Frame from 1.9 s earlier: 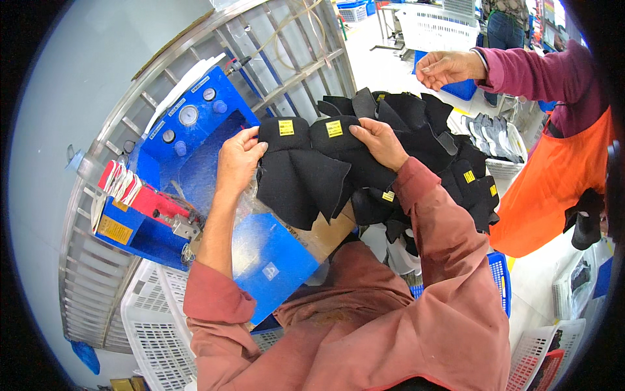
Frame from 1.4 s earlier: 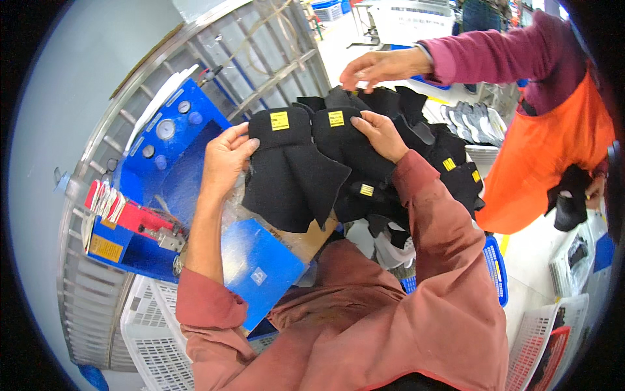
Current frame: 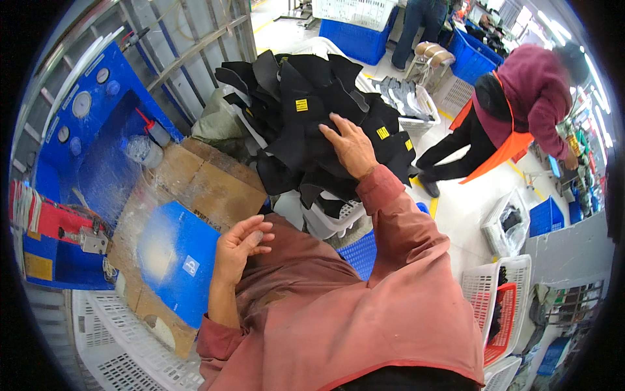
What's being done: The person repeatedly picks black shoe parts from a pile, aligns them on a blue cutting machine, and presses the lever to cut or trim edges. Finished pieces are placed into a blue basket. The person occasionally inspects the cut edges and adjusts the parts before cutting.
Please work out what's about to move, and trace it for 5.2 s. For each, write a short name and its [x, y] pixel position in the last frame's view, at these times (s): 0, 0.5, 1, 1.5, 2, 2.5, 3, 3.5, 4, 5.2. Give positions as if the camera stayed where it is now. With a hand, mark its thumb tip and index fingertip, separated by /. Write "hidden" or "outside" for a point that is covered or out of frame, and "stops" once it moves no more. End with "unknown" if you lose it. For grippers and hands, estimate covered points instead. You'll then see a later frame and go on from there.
black shoe upper with yellow label: [305, 132] [290, 119] [213, 217] [198, 227] [195, 241] [189, 255] [180, 266] [162, 259] [168, 260] [159, 261]
left hand: [257, 231]/[261, 217] [245, 226]/[232, 197] [225, 243]/[212, 227] [189, 246]/[201, 232] [177, 228]/[184, 225] [175, 246]/[169, 226] [173, 255]/[150, 226] [178, 270]/[147, 277] [160, 284]/[147, 273] [156, 280]/[137, 266]
right hand: [337, 143]/[324, 127] [324, 146]/[315, 137] [253, 227]/[231, 217] [237, 243]/[219, 230] [246, 248]/[236, 246] [193, 243]/[177, 225] [182, 237]/[174, 230] [164, 237]/[161, 230] [164, 227]/[168, 230] [160, 242]/[153, 233]

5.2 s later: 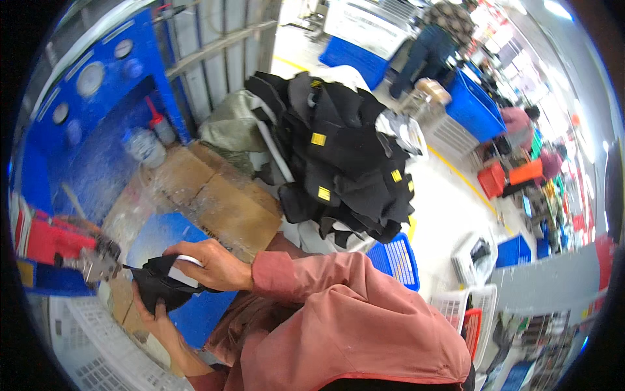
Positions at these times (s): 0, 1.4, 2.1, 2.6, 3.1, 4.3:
black shoe upper with yellow label: [168, 282] [162, 280] [160, 258] [160, 255] [155, 248] [145, 230]
left hand: [158, 298]/[135, 280] [159, 323]/[151, 311] [160, 304]/[155, 291] [160, 303]/[162, 295] [148, 294]/[147, 285] [156, 298]/[140, 278]
right hand: [180, 267]/[170, 254] [134, 229]/[135, 226] [144, 200]/[147, 200] [144, 196]/[147, 199] [142, 190]/[143, 191] [143, 185]/[145, 186]

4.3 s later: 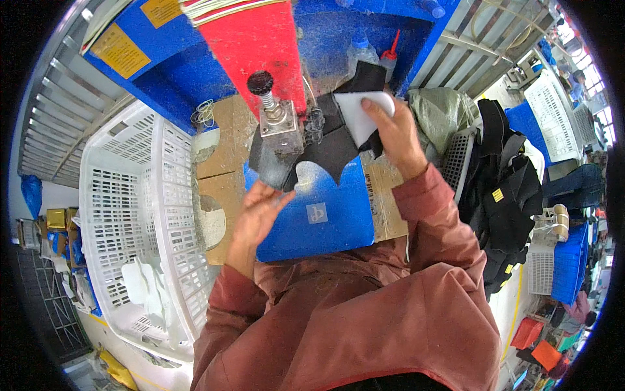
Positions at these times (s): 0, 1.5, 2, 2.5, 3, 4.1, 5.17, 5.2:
black shoe upper with yellow label: [327, 137] [271, 150] [277, 146] [311, 145] [333, 129] [350, 158] [355, 175] [355, 175]
left hand: [274, 197]/[273, 167] [205, 138]/[207, 126] [207, 125]/[208, 112] [237, 94]/[241, 83] [256, 94]/[259, 90] [282, 138]/[290, 133] [299, 185]/[304, 161] [299, 185]/[304, 162]
right hand: [366, 102]/[360, 103] [335, 123]/[325, 120] [338, 127]/[329, 126] [370, 124]/[361, 120] [383, 127]/[374, 122] [401, 162]/[395, 156] [407, 178]/[402, 173] [407, 178]/[402, 174]

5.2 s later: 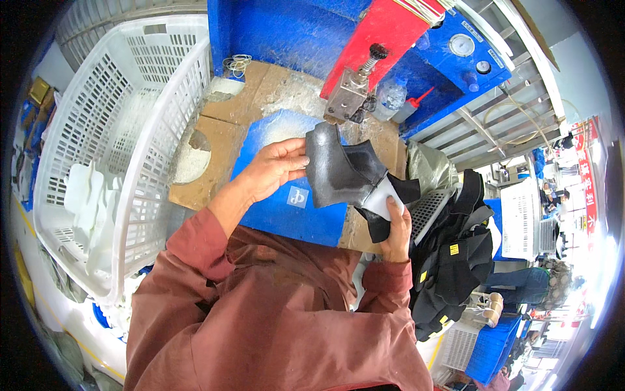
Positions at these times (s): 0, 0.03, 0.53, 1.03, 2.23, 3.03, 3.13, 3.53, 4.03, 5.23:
black shoe upper with yellow label: [352, 176] [352, 176] [348, 180] [347, 199] [374, 340] hidden hidden hidden hidden hidden
black shoe upper with yellow label: [464, 266] [464, 266] [464, 266] [464, 266] [464, 266] [442, 260] [412, 241] [365, 205] [355, 205] [376, 201]
left hand: [307, 157]/[318, 142] [307, 158]/[318, 143] [301, 164]/[313, 150] [290, 193]/[309, 174] [354, 249]/[363, 242] [388, 264]/[394, 237] [386, 251]/[390, 225] [343, 213]/[351, 202] [337, 202]/[346, 190] [326, 190]/[337, 199]
right hand: [391, 199]/[387, 194] [391, 199]/[387, 194] [387, 203]/[382, 198] [402, 227]/[395, 227] [437, 343]/[442, 340] [452, 281]/[451, 275] [420, 270]/[419, 270] [359, 249]/[366, 241] [380, 243]/[382, 231] [435, 233]/[408, 237]

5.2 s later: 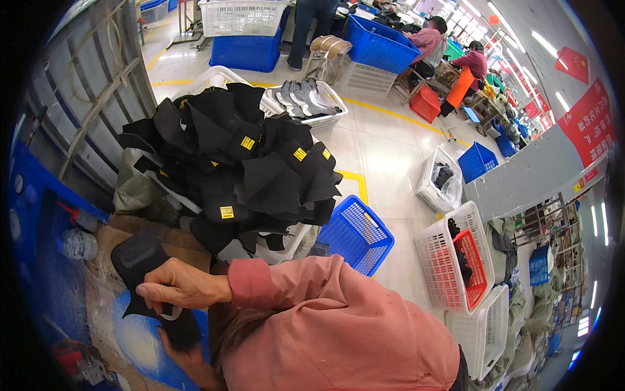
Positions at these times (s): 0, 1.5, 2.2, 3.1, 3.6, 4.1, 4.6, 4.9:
black shoe upper with yellow label: [154, 285] [166, 325] [157, 333] [151, 327] [143, 317] [144, 315] [133, 311] [120, 304]
left hand: [159, 331]/[166, 313] [169, 379]/[160, 371] [174, 384]/[162, 378] [159, 384]/[143, 375] [154, 373]/[140, 363] [152, 370]/[140, 358] [137, 366]/[127, 353] [123, 364]/[119, 356]
right hand: [142, 290]/[158, 308] [135, 296]/[137, 295] [119, 307]/[121, 307] [101, 295]/[102, 294] [100, 283]/[103, 283] [100, 276]/[101, 276] [90, 273]/[89, 272] [83, 266]/[83, 266]

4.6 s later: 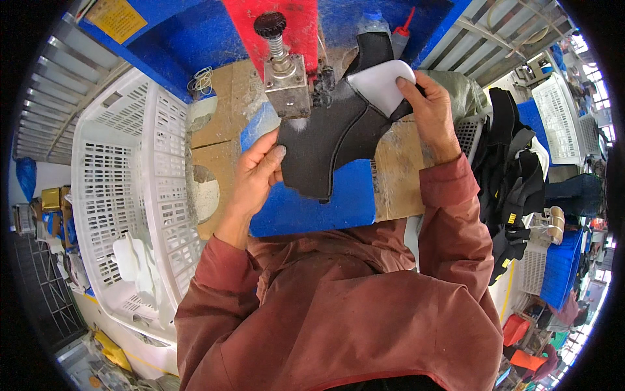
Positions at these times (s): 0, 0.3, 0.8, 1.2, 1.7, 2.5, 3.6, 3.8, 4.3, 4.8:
black shoe upper with yellow label: [337, 127] [338, 107] [351, 80] [342, 97] [309, 138] [275, 128] [295, 116] [301, 119] [330, 111] [351, 124]
left hand: [282, 148]/[288, 128] [275, 126]/[281, 117] [272, 88]/[286, 82] [263, 131]/[271, 109] [252, 164]/[250, 156] [203, 129]/[204, 122] [230, 77]/[233, 67] [239, 70]/[242, 61] [254, 65]/[259, 58] [277, 90]/[288, 81]
right hand: [399, 81]/[393, 75] [400, 68]/[393, 65] [409, 51]/[403, 48] [402, 73]/[394, 68] [370, 112]/[365, 113] [349, 112]/[337, 102] [375, 108]/[361, 98] [385, 106]/[372, 96] [398, 113]/[388, 103] [414, 142]/[408, 134]

